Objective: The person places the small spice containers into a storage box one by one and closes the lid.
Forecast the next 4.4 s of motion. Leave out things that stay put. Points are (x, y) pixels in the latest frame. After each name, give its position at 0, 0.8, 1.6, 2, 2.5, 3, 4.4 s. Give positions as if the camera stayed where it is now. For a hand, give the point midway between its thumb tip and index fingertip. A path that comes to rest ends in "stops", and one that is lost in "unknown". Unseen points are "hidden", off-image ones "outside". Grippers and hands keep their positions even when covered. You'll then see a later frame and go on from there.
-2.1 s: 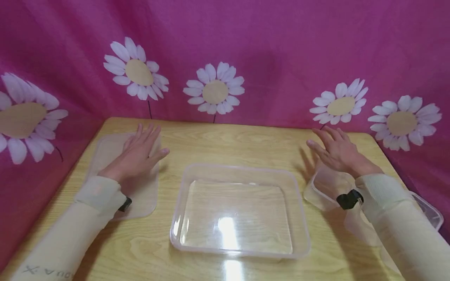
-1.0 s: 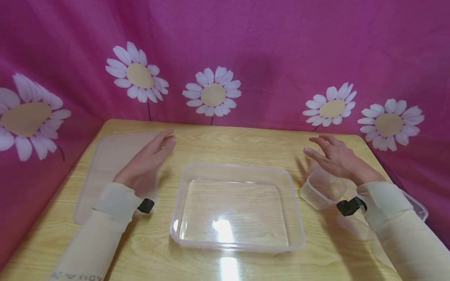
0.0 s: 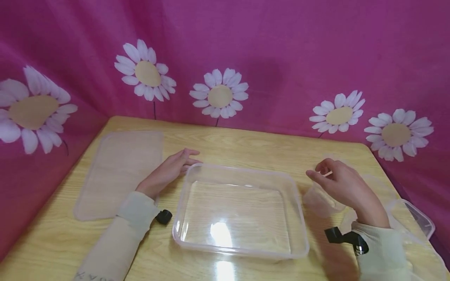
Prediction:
small clear plastic spice container: (323, 199) (323, 199) (323, 199) (322, 200) (320, 196) (317, 190) (314, 170)
left hand: (199, 151) (204, 159) (207, 165) stops
right hand: (309, 171) (316, 181) (309, 189) (306, 192) (299, 193) (298, 194) (306, 177)

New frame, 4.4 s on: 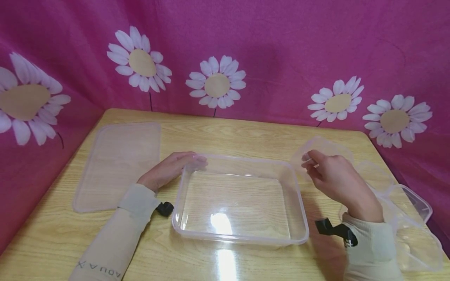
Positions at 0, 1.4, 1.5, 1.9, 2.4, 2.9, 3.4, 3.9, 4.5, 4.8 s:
small clear plastic spice container: (312, 159) (285, 157) (283, 158) (265, 156) (238, 162) (221, 179) (211, 195) (204, 199) (201, 205) (201, 205)
right hand: (304, 166) (275, 172) (274, 172) (260, 174) (235, 181) (218, 194) (212, 209) (208, 219) (201, 225) (199, 227)

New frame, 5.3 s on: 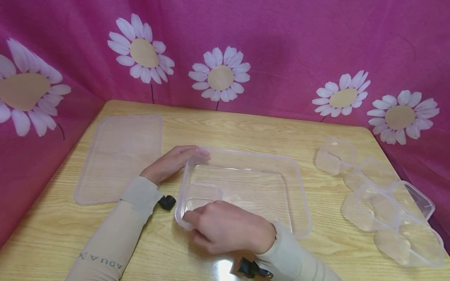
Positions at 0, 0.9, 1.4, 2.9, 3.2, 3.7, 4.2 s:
right hand: (200, 227) (197, 227) (198, 227) (198, 227) (199, 229) (207, 211) (233, 182)

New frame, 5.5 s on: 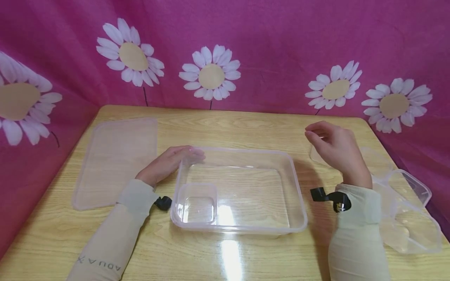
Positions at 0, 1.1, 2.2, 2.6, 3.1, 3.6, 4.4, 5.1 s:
small clear plastic spice container: (327, 151) (327, 149) (324, 149) (317, 146) (315, 134) (299, 129) (269, 134) (242, 146)
right hand: (304, 132) (317, 146) (315, 152) (314, 144) (309, 134) (292, 134) (264, 149) (240, 162)

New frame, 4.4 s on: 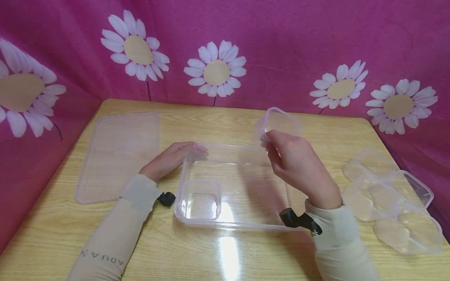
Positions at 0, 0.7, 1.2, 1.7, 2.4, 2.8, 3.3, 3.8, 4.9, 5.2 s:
small clear plastic spice container: (277, 131) (250, 142) (244, 146) (227, 153) (209, 159) (204, 162) (205, 164) stops
right hand: (269, 146) (245, 158) (238, 165) (222, 170) (207, 175) (197, 175) (198, 175) (198, 179) stops

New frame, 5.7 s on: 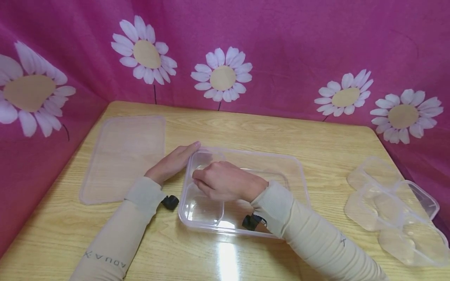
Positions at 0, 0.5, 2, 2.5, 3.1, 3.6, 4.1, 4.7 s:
right hand: (203, 182) (203, 182) (204, 182) (203, 181) (208, 169) (223, 157) (257, 156) (283, 157)

